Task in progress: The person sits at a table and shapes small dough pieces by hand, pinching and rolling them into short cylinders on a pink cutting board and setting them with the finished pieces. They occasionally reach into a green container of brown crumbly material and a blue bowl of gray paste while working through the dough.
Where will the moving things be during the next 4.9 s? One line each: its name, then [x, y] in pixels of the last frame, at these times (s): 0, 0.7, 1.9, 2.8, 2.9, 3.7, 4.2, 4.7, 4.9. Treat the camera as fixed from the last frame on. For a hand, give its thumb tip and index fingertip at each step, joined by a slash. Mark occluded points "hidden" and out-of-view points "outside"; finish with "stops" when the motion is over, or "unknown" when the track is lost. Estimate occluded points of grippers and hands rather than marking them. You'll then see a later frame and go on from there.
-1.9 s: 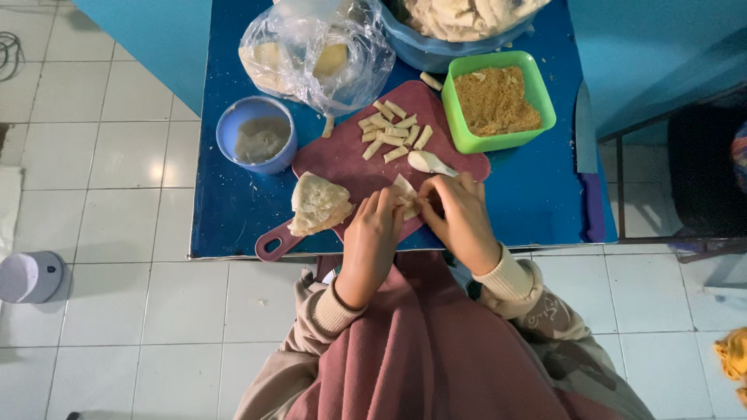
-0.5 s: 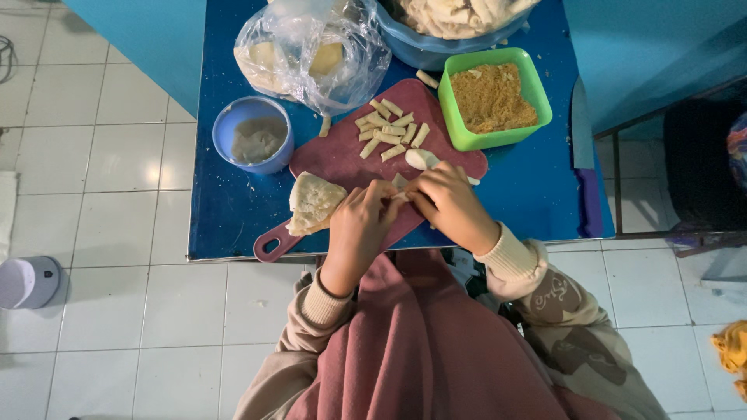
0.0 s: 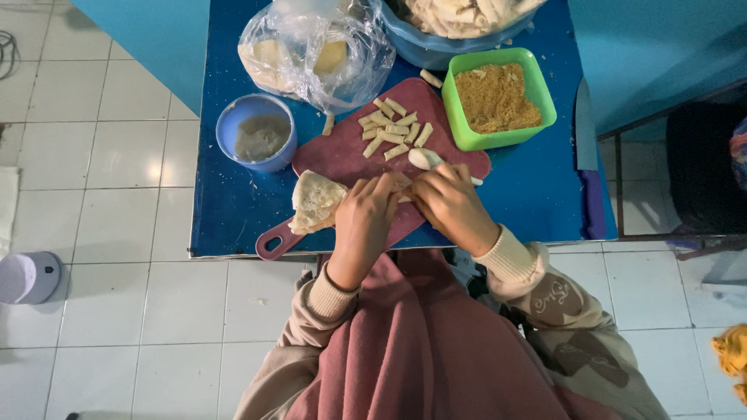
white plastic spoon: [433, 162] [433, 162] [433, 162] [433, 162] [433, 162] [435, 165] [416, 184] [426, 158] [429, 159]
thin dough wrapper piece: [405, 191] [404, 182] [405, 178] [397, 133] hidden hidden hidden hidden hidden
thin dough wrapper piece: hidden hidden hidden hidden [348, 181] [410, 201] stops
left hand: [399, 193]/[401, 180] [395, 193]/[399, 187] [387, 198]/[392, 164] [328, 181]/[325, 171] [349, 188]/[344, 181] [399, 215]/[396, 204] [394, 214]/[397, 207] [393, 217]/[397, 208] [389, 217]/[396, 204]
right hand: [409, 200]/[409, 191] [414, 195]/[414, 185] [413, 192]/[405, 178] [412, 159]/[401, 131] [394, 185]/[388, 160] [438, 176]/[438, 155] [422, 195]/[401, 181] [436, 179]/[427, 168] [444, 180]/[434, 168]

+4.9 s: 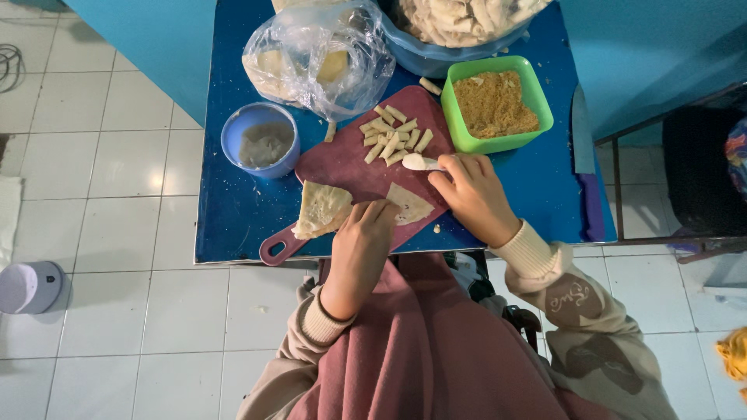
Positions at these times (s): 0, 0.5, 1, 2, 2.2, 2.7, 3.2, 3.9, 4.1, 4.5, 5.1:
green container of brown crumbs: [496, 104] [496, 104] [491, 101] [514, 128] [532, 130] stops
small dough scrap: hidden hidden hidden [468, 88] [468, 88] [468, 88] [468, 88] [470, 92] [469, 105] [409, 205] hidden
left hand: [389, 223]/[396, 210] [384, 213]/[372, 212] [378, 211]/[371, 213] [383, 211]/[376, 213] [387, 213]/[380, 212] [390, 214]/[383, 214] [388, 219]/[381, 220] [392, 218]/[384, 219] [391, 215]/[383, 216] [384, 211]/[375, 211] [388, 223]/[392, 205]
right hand: [444, 186]/[433, 174] [480, 120]/[480, 120] [478, 131]/[484, 128] [518, 136]/[534, 143] [531, 138]/[550, 152] [533, 131]/[551, 137] [497, 84]/[497, 86] [482, 98]/[471, 93] [476, 107]/[474, 97] [413, 207]/[410, 198] [417, 211]/[408, 202]

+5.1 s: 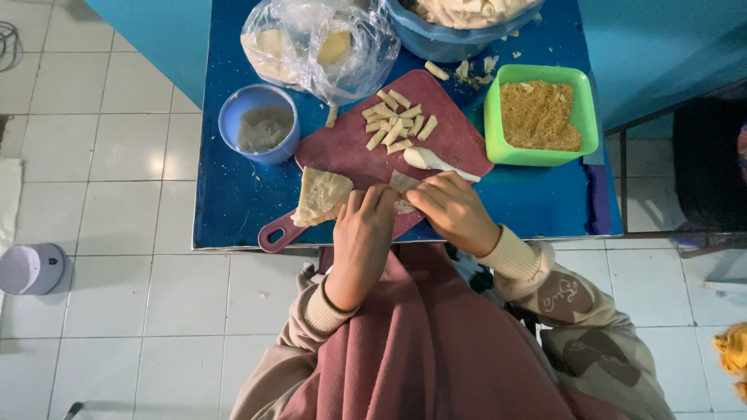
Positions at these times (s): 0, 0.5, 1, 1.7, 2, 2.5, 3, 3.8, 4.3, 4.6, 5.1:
left hand: [389, 213]/[394, 195] [390, 212]/[392, 202] [384, 204]/[373, 201] [380, 202]/[372, 202] [384, 202]/[379, 193] [384, 205]/[380, 193] [395, 207]/[382, 197] [384, 200]/[379, 194] [386, 202]/[380, 196] [395, 204]/[392, 201] [396, 203]/[394, 203]
right hand: [420, 202]/[410, 193] [424, 202]/[411, 192] [521, 111]/[527, 99] [502, 131]/[504, 121] [507, 132]/[505, 127] [482, 131]/[485, 137] [401, 204]/[400, 194] [403, 208]/[395, 197] [400, 209]/[401, 199] [403, 210]/[404, 199] [418, 202]/[425, 193]

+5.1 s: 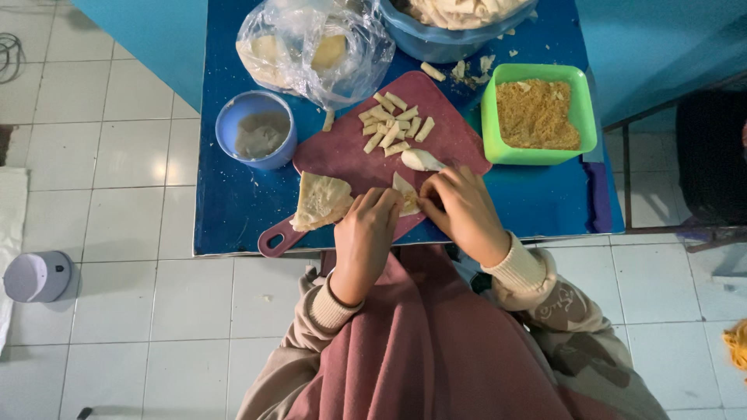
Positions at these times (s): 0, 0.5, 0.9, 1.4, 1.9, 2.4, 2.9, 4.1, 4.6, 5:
thin dough wrapper piece: [405, 197] [401, 196] [400, 197] [401, 191] [401, 188] [397, 185] [397, 182] [391, 178] [393, 179] [407, 107]
left hand: [398, 204]/[396, 204] [399, 203]/[389, 194] [396, 219]/[394, 202] [399, 204]/[391, 198] [396, 191]/[393, 187] [397, 194]/[390, 187] [391, 188]/[392, 181] [382, 190]/[384, 166] [370, 183]/[369, 165] [370, 177]/[368, 165]
right hand: [420, 202]/[427, 193] [410, 204]/[408, 197] [409, 217]/[403, 202] [408, 200]/[406, 193] [408, 196]/[409, 187] [408, 195]/[406, 186] [410, 192]/[410, 181] [404, 184]/[397, 167] [401, 188]/[395, 173] [409, 103]/[414, 98]

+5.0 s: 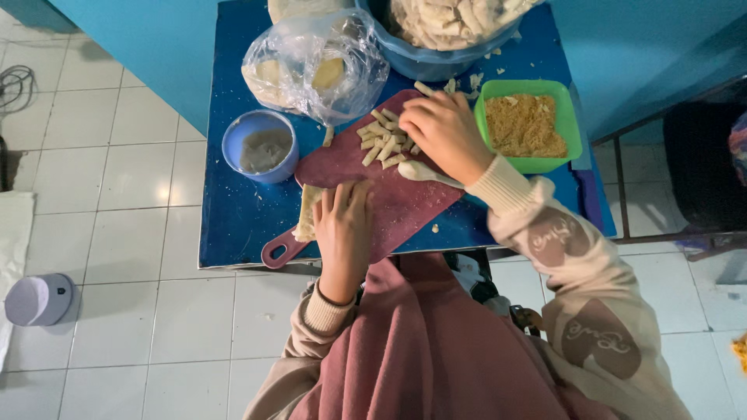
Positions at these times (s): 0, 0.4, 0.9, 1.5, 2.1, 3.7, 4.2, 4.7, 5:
green container of brown crumbs: [526, 126] [526, 125] [503, 101] stops
bunch of small dough rolls: [386, 138] [386, 138] [386, 138] [386, 138] [393, 129] [411, 42] hidden hidden hidden
left hand: [370, 194]/[367, 182] [360, 192]/[356, 179] [356, 204]/[344, 185] [343, 145]/[337, 127] [366, 122]/[359, 94] [423, 73]/[406, 20] unknown
right hand: [406, 122]/[410, 117] [496, 137]/[505, 137] [461, 114]/[477, 119] [433, 100]/[421, 85] [416, 104]/[412, 93] [436, 80]/[407, 13] unknown

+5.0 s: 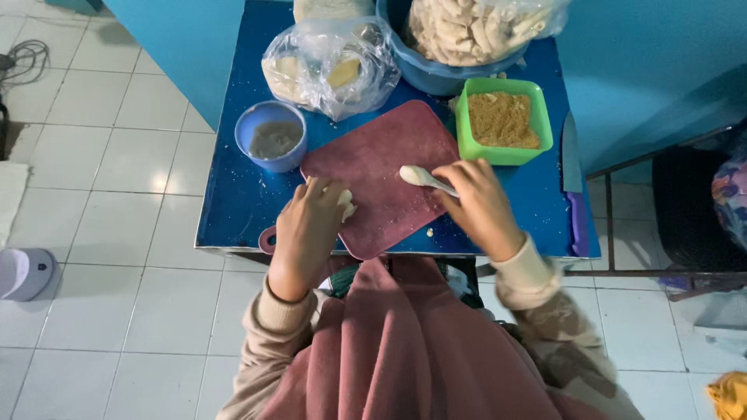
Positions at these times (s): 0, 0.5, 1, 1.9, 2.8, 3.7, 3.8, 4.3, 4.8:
white plastic spoon: [430, 180] [455, 177] [455, 176] [464, 181] [464, 181] [442, 176] [431, 171] [424, 182] [441, 160]
thin dough wrapper piece: hidden hidden hidden hidden [324, 175] [411, 198] [411, 200] stops
stack of triangular dough wrappers: [341, 205] [338, 204] [337, 207] [350, 210] [333, 207] [325, 211] stops
left hand: [346, 207]/[346, 190] [337, 207]/[334, 193] [332, 201]/[328, 195] [361, 213]/[352, 200] [305, 170]/[306, 164] [398, 221]/[403, 204] [394, 223]/[402, 205] [396, 221]/[404, 208] [399, 219]/[404, 210]
right hand: [438, 192]/[435, 170] [457, 186]/[463, 181] [445, 197]/[451, 181] [372, 202]/[369, 199] [367, 225]/[349, 206] [450, 188]/[445, 171] [449, 187]/[435, 173] [431, 198]/[418, 185] [451, 184]/[448, 175]

